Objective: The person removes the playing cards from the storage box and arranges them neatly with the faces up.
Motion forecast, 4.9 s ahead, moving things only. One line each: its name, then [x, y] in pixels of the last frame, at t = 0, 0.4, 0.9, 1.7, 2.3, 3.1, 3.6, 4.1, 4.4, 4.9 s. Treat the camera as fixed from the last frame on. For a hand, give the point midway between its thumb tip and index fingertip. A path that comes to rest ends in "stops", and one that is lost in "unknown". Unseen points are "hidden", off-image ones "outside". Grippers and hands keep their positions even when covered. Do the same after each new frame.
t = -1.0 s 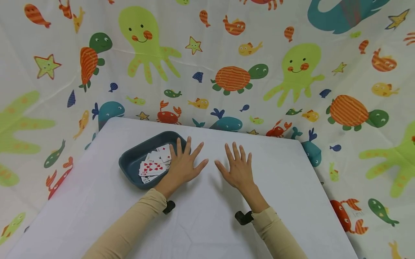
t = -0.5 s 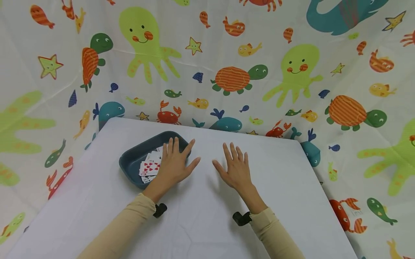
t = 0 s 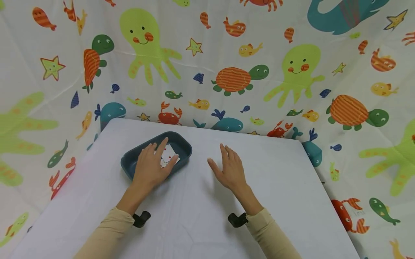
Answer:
left hand: [167, 149] [143, 155] [131, 167] [131, 177] stops
right hand: [211, 153] [201, 153] [182, 155] [160, 160] [147, 164] [157, 154] [158, 156] [157, 153] [157, 152] [164, 147]

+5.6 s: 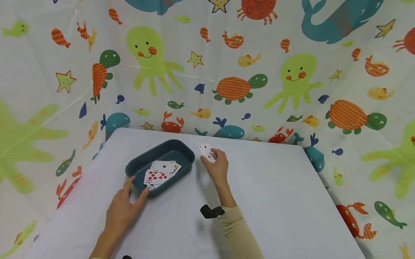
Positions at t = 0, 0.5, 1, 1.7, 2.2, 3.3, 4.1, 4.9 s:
two of diamonds playing card: [207, 153] [210, 165] [208, 165] [207, 159] stops
right hand: [202, 154] [205, 167] [203, 167] [200, 161] [199, 159] [169, 153] [155, 160] [153, 165]

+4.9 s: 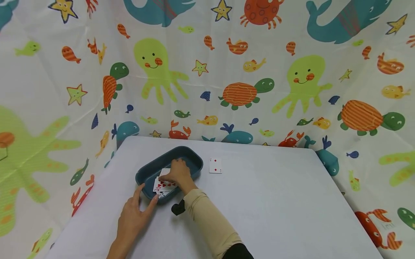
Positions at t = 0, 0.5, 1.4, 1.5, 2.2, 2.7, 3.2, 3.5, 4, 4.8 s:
black ace playing card: [167, 173] [165, 173] [164, 165] [164, 164] [179, 154] [203, 149] [220, 154] [227, 158] [230, 163] [228, 166]
right hand: [162, 171] [162, 174] [158, 165] [158, 164] [173, 153] [196, 147] [213, 152] [222, 157] [226, 162] [226, 163]

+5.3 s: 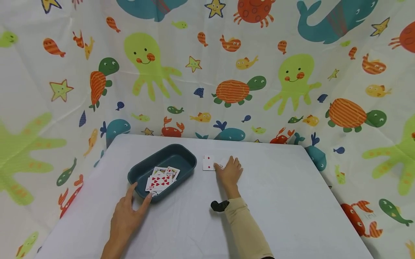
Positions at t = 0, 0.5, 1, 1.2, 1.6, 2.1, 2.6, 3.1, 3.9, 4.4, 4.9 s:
right hand: [221, 161] [226, 165] [223, 164] [223, 162] [213, 150] [190, 149] [171, 157] [156, 168] [149, 182] [149, 184] [151, 178]

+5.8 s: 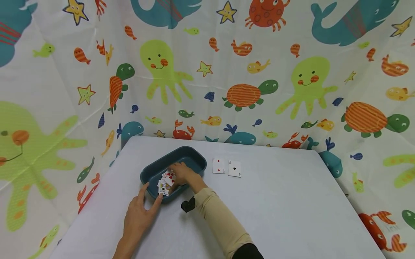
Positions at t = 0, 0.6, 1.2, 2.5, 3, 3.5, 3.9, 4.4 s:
ten of hearts playing card: [169, 178] [169, 174] [168, 175] [169, 174] [168, 175] [168, 173] [173, 168] [179, 165]
right hand: [163, 181] [163, 178] [164, 177] [165, 180] [161, 176] [161, 174] [165, 170] [172, 167]

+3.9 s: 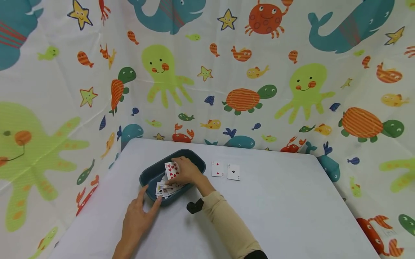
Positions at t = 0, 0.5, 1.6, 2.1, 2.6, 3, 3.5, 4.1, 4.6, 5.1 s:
ten of hearts playing card: [172, 170] [179, 167] [227, 169] [245, 172] [248, 173] [249, 171] stops
right hand: [164, 172] [171, 169] [219, 170] [237, 174] [241, 174] [242, 173] [242, 172] [240, 165] [219, 153] [197, 154]

